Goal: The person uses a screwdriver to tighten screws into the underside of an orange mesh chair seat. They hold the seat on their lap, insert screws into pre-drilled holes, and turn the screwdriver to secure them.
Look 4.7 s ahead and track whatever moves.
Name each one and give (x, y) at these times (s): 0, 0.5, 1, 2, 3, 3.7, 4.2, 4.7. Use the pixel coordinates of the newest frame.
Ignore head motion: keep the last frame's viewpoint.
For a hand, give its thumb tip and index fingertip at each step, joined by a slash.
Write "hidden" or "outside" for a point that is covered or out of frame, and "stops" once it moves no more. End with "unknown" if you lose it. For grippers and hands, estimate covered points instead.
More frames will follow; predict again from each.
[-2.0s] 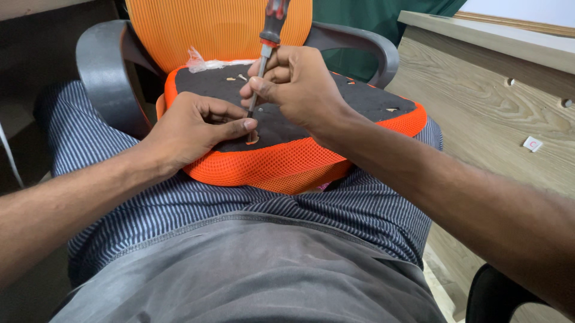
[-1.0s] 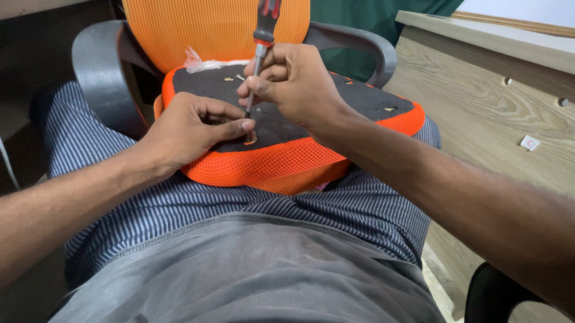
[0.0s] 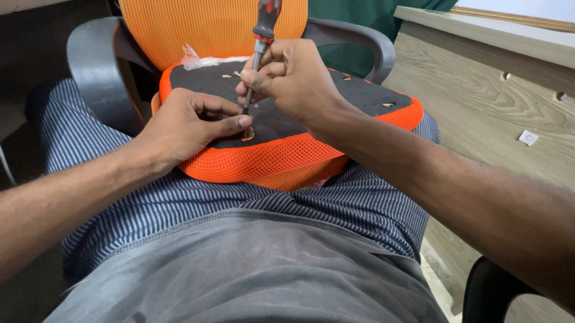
red and black screwdriver: (261, 46) (256, 44) (262, 47) (248, 43) (249, 45) (249, 47) (250, 48) (254, 49)

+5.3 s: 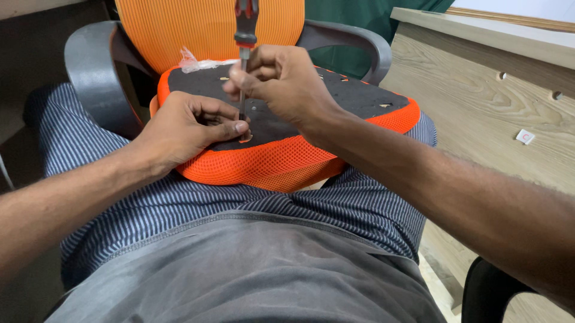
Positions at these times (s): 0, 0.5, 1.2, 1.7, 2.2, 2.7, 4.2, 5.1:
red and black screwdriver: (245, 51) (253, 55) (254, 53) (258, 56) (258, 56) (258, 58) (257, 58) (263, 59)
left hand: (242, 127)/(246, 126) (242, 128)/(247, 126) (243, 133)/(246, 124) (242, 133)/(246, 124) (242, 134)/(246, 125) (242, 136)/(246, 125) (245, 141)/(240, 138) (245, 138)/(242, 140)
right hand: (237, 75)/(236, 78) (238, 83)/(237, 76) (246, 82)/(242, 77) (246, 82)/(239, 72) (245, 84)/(237, 73) (248, 76)/(237, 72) (242, 90)/(245, 83) (250, 80)/(250, 80)

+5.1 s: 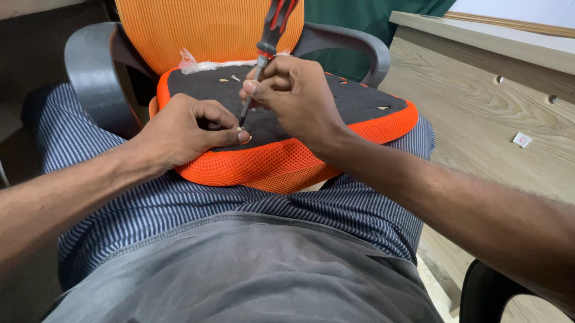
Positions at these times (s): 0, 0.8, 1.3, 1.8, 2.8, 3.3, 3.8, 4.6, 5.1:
red and black screwdriver: (263, 60) (239, 55) (240, 57) (246, 57) (248, 59) (249, 60) (249, 61) (239, 63) (241, 63)
right hand: (249, 81)/(250, 81) (237, 83)/(235, 76) (233, 91)/(241, 86) (242, 79)/(236, 80) (234, 83)/(244, 87) (241, 82)/(240, 84) (242, 79)/(240, 80) (228, 79)/(238, 93) (232, 84)/(238, 88)

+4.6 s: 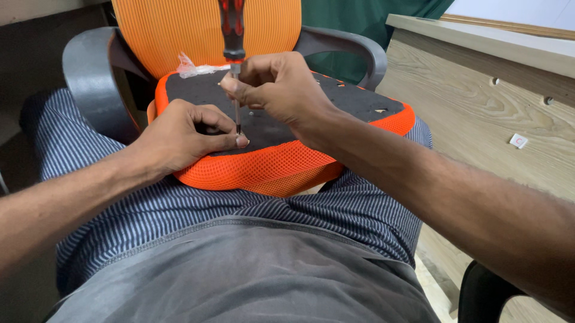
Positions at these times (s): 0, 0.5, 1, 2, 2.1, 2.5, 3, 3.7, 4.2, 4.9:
red and black screwdriver: (235, 67) (237, 67) (247, 63) (242, 66) (243, 67) (246, 65) (241, 63) (262, 69) (248, 66) (245, 66)
right hand: (224, 83)/(235, 97) (228, 87)/(234, 91) (242, 86)/(230, 83) (227, 92)/(239, 94) (229, 94)/(241, 96) (239, 89)/(234, 89) (235, 89)/(235, 90) (245, 90)/(239, 86) (231, 91)/(242, 94) (238, 91)/(236, 95)

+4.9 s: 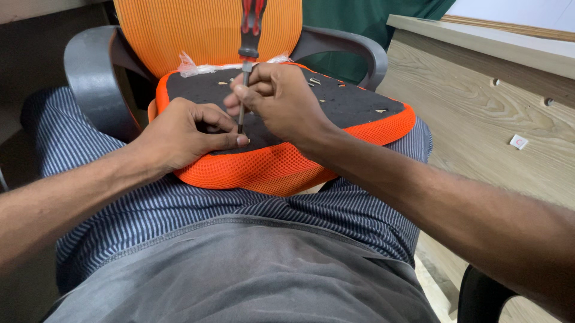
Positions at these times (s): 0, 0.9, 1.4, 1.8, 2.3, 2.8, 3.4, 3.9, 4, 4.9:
right hand: (239, 91)/(238, 94) (238, 93)/(240, 93) (240, 92)/(235, 88) (237, 96)/(244, 96) (233, 101)/(243, 100) (242, 96)/(235, 89) (235, 96)/(226, 92) (231, 98)/(236, 98) (231, 100)/(238, 98) (236, 91)/(236, 92)

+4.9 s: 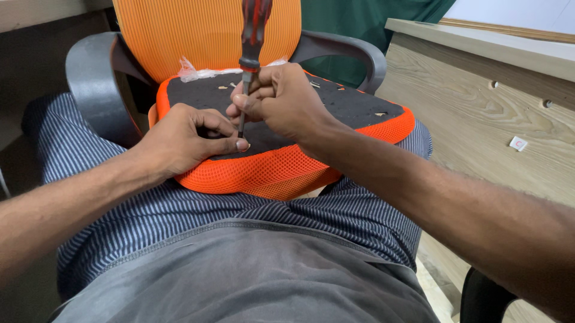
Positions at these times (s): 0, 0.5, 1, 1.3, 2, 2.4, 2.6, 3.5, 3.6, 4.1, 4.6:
red and black screwdriver: (248, 75) (243, 74) (235, 75) (230, 78) (239, 77) (240, 78) (247, 77) (252, 77) (247, 76) (249, 77) (241, 76)

